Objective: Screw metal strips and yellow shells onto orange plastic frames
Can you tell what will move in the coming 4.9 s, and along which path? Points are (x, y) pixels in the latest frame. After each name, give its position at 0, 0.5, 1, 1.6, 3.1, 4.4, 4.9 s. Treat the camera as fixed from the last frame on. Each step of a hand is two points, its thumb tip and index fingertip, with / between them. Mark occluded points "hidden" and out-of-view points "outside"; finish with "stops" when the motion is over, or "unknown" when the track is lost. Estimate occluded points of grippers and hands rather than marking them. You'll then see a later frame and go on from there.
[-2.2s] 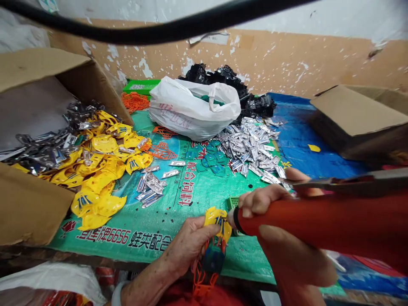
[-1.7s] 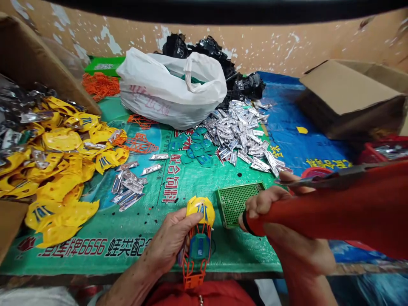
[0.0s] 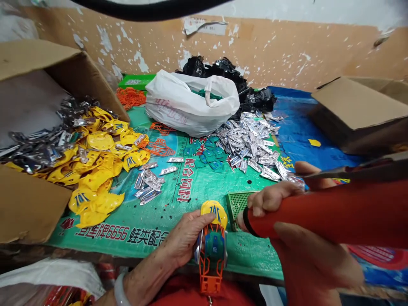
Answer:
orange toy car frame with yellow shell: (212, 246) (211, 247) (212, 248) (211, 252) (214, 252) (217, 257) (217, 261)
left hand: (220, 214)/(221, 218) (220, 214)/(220, 219) (221, 216)/(220, 219) (220, 216)/(221, 224) (217, 218)/(223, 227) (217, 221)/(220, 237) (216, 227)/(215, 242)
right hand: (281, 220)/(303, 167) (255, 216)/(278, 167) (245, 219)/(267, 173) (242, 231)/(256, 195) unknown

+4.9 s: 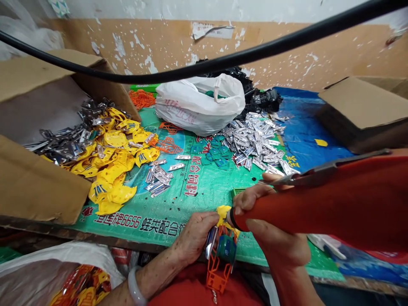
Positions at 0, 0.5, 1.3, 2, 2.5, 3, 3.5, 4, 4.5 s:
orange toy car frame with yellow shell: (222, 247) (222, 251) (214, 251) hidden hidden hidden hidden hidden hidden
orange electric screwdriver: hidden hidden (311, 120) (308, 91) stops
green perforated screw tray: (241, 194) (241, 194) (241, 194) (241, 194) (247, 196) (248, 222) (241, 224) (237, 236) (236, 241)
left hand: (222, 217)/(221, 231) (223, 218)/(224, 233) (212, 241)/(221, 221) unknown
right hand: (251, 218)/(266, 180) (248, 225)/(259, 192) (262, 177)/(297, 150) (263, 234)/(259, 222) (279, 228)/(268, 224) (302, 278)/(280, 269) (295, 290)/(284, 276) (284, 276)/(264, 258) (274, 263)/(262, 248)

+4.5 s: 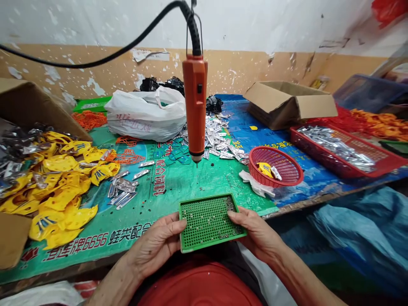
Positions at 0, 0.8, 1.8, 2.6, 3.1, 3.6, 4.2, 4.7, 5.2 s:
green perforated screw tray: (211, 222) (212, 228) (211, 231) (206, 232) (204, 229) (204, 228) (206, 228) stops
left hand: (189, 222)/(198, 211) (192, 227)/(202, 214) (191, 227)/(200, 212) (185, 227)/(195, 208) (180, 221)/(191, 205) (180, 221)/(190, 207) (180, 223)/(189, 206) (182, 221)/(191, 208) (180, 223)/(189, 211)

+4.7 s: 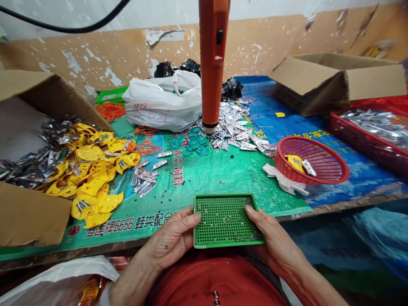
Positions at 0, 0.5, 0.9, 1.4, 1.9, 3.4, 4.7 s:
left hand: (205, 217)/(213, 203) (204, 219)/(211, 206) (202, 217)/(212, 202) (207, 215)/(215, 203) (204, 217)/(213, 201) (205, 213)/(213, 200) (202, 208)/(209, 202)
right hand: (244, 206)/(236, 202) (244, 206)/(236, 200) (246, 204)/(237, 202) (256, 198)/(243, 196) (251, 200)/(242, 198) (242, 213)/(234, 207) (240, 210)/(232, 202)

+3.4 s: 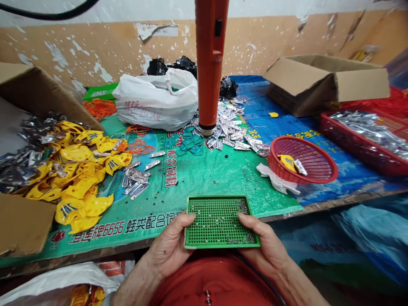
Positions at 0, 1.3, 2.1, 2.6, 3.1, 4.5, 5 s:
green perforated screw tray: (221, 222) (218, 219) (213, 218) (211, 216) (207, 214) (200, 201) (202, 201)
left hand: (198, 215)/(206, 201) (195, 210)/(203, 203) (194, 206)/(199, 198) (195, 206)/(203, 199) (193, 204)/(200, 199) (185, 192)/(194, 186) (186, 191)/(196, 189)
right hand: (235, 214)/(228, 208) (233, 211)/(225, 203) (232, 209)/(233, 196) (221, 211)/(220, 217) (215, 211)/(221, 219) (202, 199)/(205, 206) (205, 200)/(208, 207)

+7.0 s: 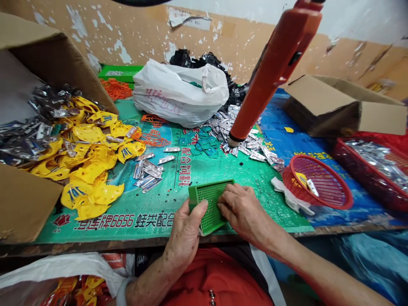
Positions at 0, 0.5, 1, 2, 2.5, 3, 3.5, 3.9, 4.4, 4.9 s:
left hand: (208, 200)/(207, 184) (206, 200)/(206, 185) (203, 196)/(206, 186) (209, 200)/(215, 195) (204, 196)/(211, 191) (207, 197)/(214, 191) (209, 199)/(215, 197) (210, 199)/(217, 197) (212, 200)/(216, 203) (207, 199)/(212, 200)
right hand: (220, 202)/(221, 211) (224, 204)/(223, 213) (236, 206)/(235, 215) (223, 210)/(228, 218) (237, 207)/(237, 214) (222, 205)/(227, 214) (222, 209)/(226, 216) (228, 210)/(230, 216) (230, 209)/(231, 215) (225, 207)/(226, 211)

